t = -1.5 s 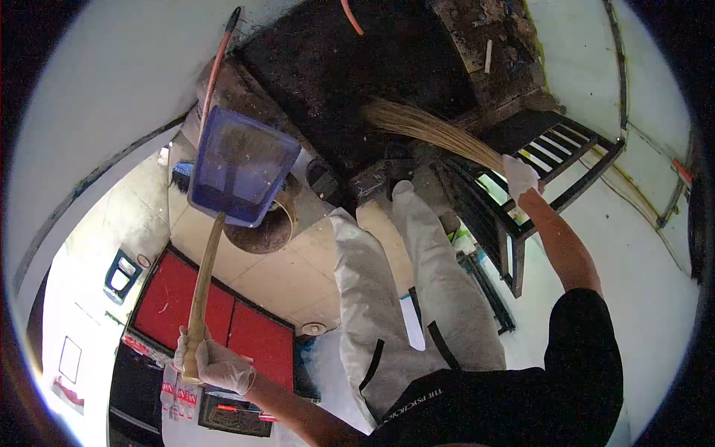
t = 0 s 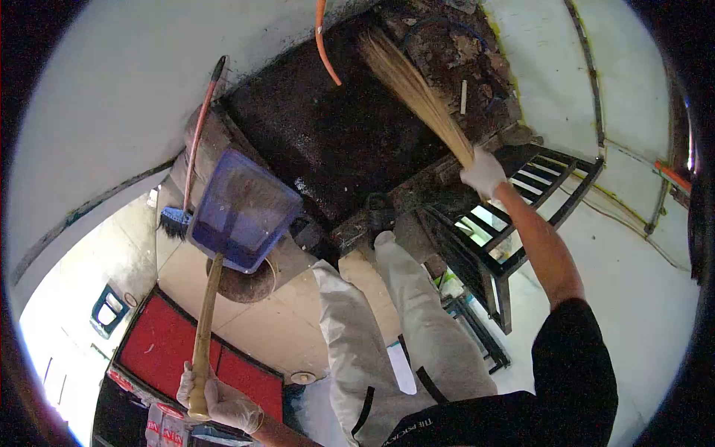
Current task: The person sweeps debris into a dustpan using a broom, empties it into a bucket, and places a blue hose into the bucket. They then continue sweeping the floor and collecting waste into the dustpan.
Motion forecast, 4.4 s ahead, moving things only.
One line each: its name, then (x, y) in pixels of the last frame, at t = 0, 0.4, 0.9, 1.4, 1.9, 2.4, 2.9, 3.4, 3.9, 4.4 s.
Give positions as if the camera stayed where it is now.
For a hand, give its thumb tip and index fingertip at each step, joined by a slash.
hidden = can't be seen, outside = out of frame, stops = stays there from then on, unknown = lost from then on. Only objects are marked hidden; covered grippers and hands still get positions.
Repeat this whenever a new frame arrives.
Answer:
blue dustpan with wooden handle: (244, 212) (269, 195) (288, 188) (299, 164) (316, 148) (353, 128) (333, 122) (336, 119) (347, 122) (343, 119)
straw stick broom: (427, 103) (410, 115) (433, 104) (420, 161) (459, 194) (449, 203) (434, 205) (413, 208) (371, 209) (358, 209)
left hand: (208, 382)/(188, 380) (226, 378)/(201, 376) (241, 347)/(220, 347) (232, 270)/(214, 260) (281, 182)/(269, 164) (323, 161)/(330, 145) (307, 143)/(314, 126) (314, 134)/(320, 120) (316, 139)/(323, 126) (314, 137)/(324, 126)
right hand: (467, 171)/(476, 155) (434, 160)/(441, 154) (464, 160)/(468, 156) (454, 216)/(462, 205) (461, 254)/(464, 248) (450, 262)/(459, 252) (432, 261)/(439, 255) (408, 258)/(411, 254) (371, 265)/(369, 264) (378, 279)/(373, 263)

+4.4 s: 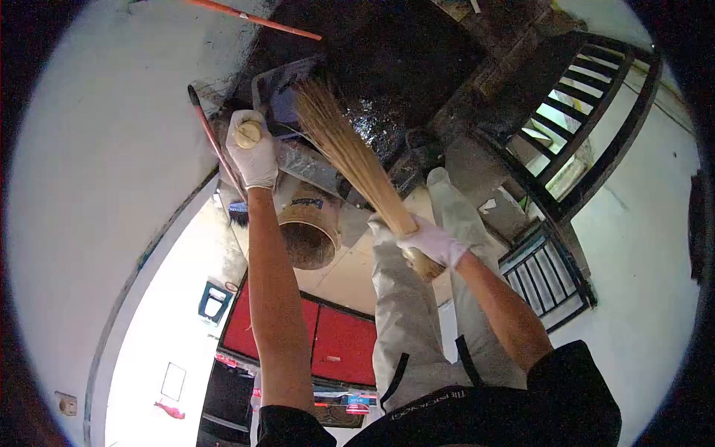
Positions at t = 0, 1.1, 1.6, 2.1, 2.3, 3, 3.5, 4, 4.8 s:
straw stick broom: (360, 170) (348, 186) (390, 113) (353, 170) (406, 146) (371, 189) (316, 191) (377, 201) (375, 191)
left hand: (264, 131)/(262, 119) (242, 136)/(241, 124) (238, 133)/(236, 122) (235, 133)/(232, 122) (237, 132)/(234, 120) (250, 144)/(249, 128) (246, 140)/(243, 127) (246, 138)/(248, 120) (226, 132)/(226, 121)
right hand: (396, 242)/(394, 223) (391, 266)/(395, 240) (414, 176)/(426, 163) (410, 251)/(420, 224) (435, 234)/(443, 212) (356, 246)/(361, 241) (332, 270)/(339, 253) (360, 266)/(368, 261) (380, 272)/(384, 262)

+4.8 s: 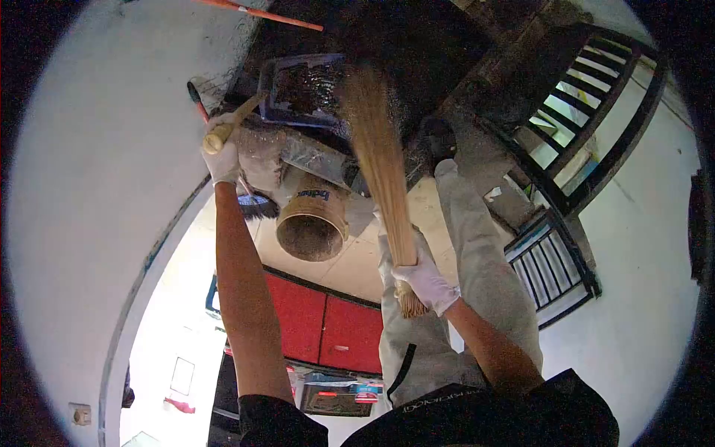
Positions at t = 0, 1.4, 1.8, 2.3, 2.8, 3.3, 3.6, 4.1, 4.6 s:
blue dustpan with wooden handle: (301, 91) (287, 93) (296, 86) (298, 86) (296, 94) (291, 100) (289, 104) (286, 95) (291, 101)
straw stick broom: (385, 184) (396, 43) (413, 12) (435, 126) (458, 91) (434, 167) (433, 152) (315, 186) (405, 186)
left hand: (230, 129)/(230, 117) (239, 134)/(234, 122) (241, 136)/(236, 125) (237, 132)/(233, 120) (237, 136)/(234, 123) (238, 136)/(238, 125) (247, 138)/(246, 124) (245, 142)/(243, 126) (252, 138)/(246, 128)
right hand: (392, 266)/(396, 256) (452, 120)/(463, 90) (456, 66)/(464, 54) (459, 207)/(474, 193) (482, 165)/(492, 148) (451, 245)/(465, 232) (426, 205)/(430, 210) (316, 247)/(324, 239) (391, 244)/(398, 237)

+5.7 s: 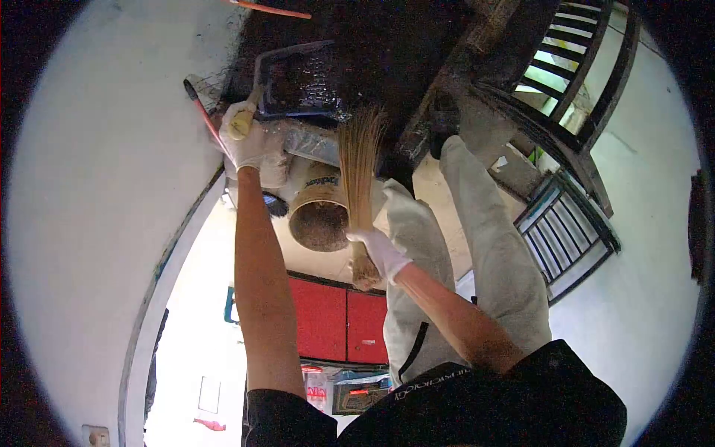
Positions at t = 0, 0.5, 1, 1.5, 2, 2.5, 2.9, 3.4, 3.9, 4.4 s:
blue dustpan with wooden handle: (297, 82) (292, 76) (262, 73) (242, 76) (234, 209) (213, 348) (159, 283) (111, 161) (102, 108) (99, 123)
straw stick broom: (359, 190) (308, 170) (319, 179) (359, 160) (440, 165) (426, 237) (448, 239) (443, 214) (446, 223) (446, 226)
left hand: (252, 120)/(250, 107) (254, 109)/(250, 105) (237, 103)/(230, 105) (201, 121)/(200, 130) (228, 306)/(223, 311) (250, 355)/(251, 365) (337, 315)/(301, 343) (404, 253)/(399, 304) (452, 243)/(424, 274) (413, 251)/(403, 288)
right hand: (348, 233)/(351, 238) (298, 223)/(307, 221) (350, 256)/(365, 231) (422, 238)/(423, 202) (602, 246)/(600, 197) (591, 307)/(600, 259) (552, 313)/(555, 254) (548, 300)/(548, 231) (547, 304)/(546, 250) (543, 295)/(539, 242)

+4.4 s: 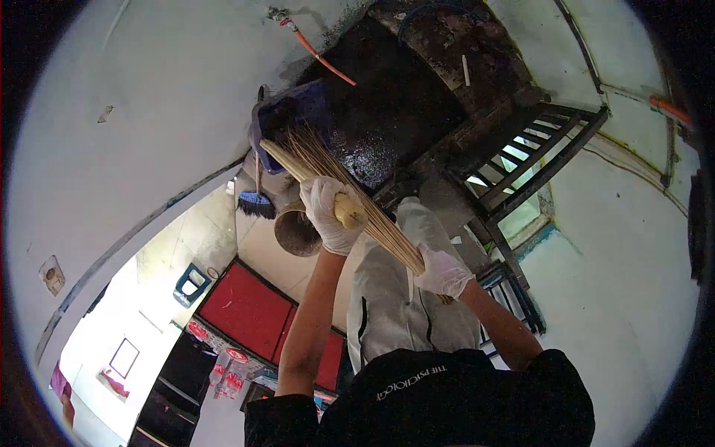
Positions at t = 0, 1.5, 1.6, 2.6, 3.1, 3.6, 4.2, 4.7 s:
blue dustpan with wooden handle: (293, 121) (306, 131) (307, 135) (231, 298) (261, 272) (260, 253) (246, 269) (247, 267)
straw stick broom: (372, 221) (361, 216) (360, 216) (307, 253) (342, 185) (355, 197) (357, 196) (317, 256)
left hand: (349, 191)/(343, 191) (358, 212)/(357, 215) (348, 214)/(343, 214) (209, 310)/(216, 315) (237, 251)/(236, 253) (243, 251)/(242, 258) (286, 277)/(280, 277) (298, 276)/(290, 279)
right hand: (419, 275)/(424, 250) (415, 288)/(419, 265) (416, 286)/(420, 262) (397, 282)/(393, 258) (409, 242)/(411, 207) (418, 254)/(427, 234) (433, 262)/(431, 234) (399, 258)/(390, 239)

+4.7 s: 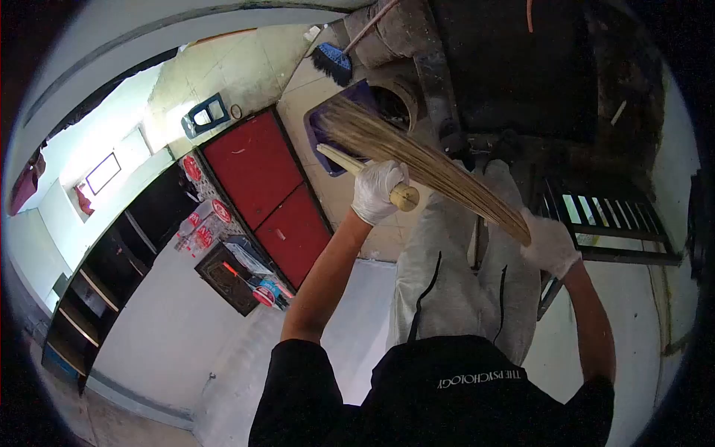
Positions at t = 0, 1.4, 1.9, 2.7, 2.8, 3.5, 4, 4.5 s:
blue dustpan with wooden handle: (340, 129) (340, 119) (354, 116) (357, 102) (359, 101) (340, 108) (347, 110) (335, 112)
straw stick broom: (433, 170) (428, 157) (432, 162) (415, 172) (416, 171) (448, 144) (409, 144) (445, 150)
left hand: (408, 182)/(399, 181) (397, 155)/(389, 171) (410, 182)/(398, 177) (399, 172)/(390, 176) (397, 173)/(391, 175) (379, 181)/(367, 180) (372, 168)/(364, 172) (340, 152)/(341, 163)
right hand: (529, 243)/(529, 216) (517, 221)/(513, 192) (510, 202)/(505, 186) (495, 227)/(489, 200) (491, 224)/(483, 201) (525, 203)/(522, 186) (495, 203)/(488, 175) (520, 218)/(518, 191)

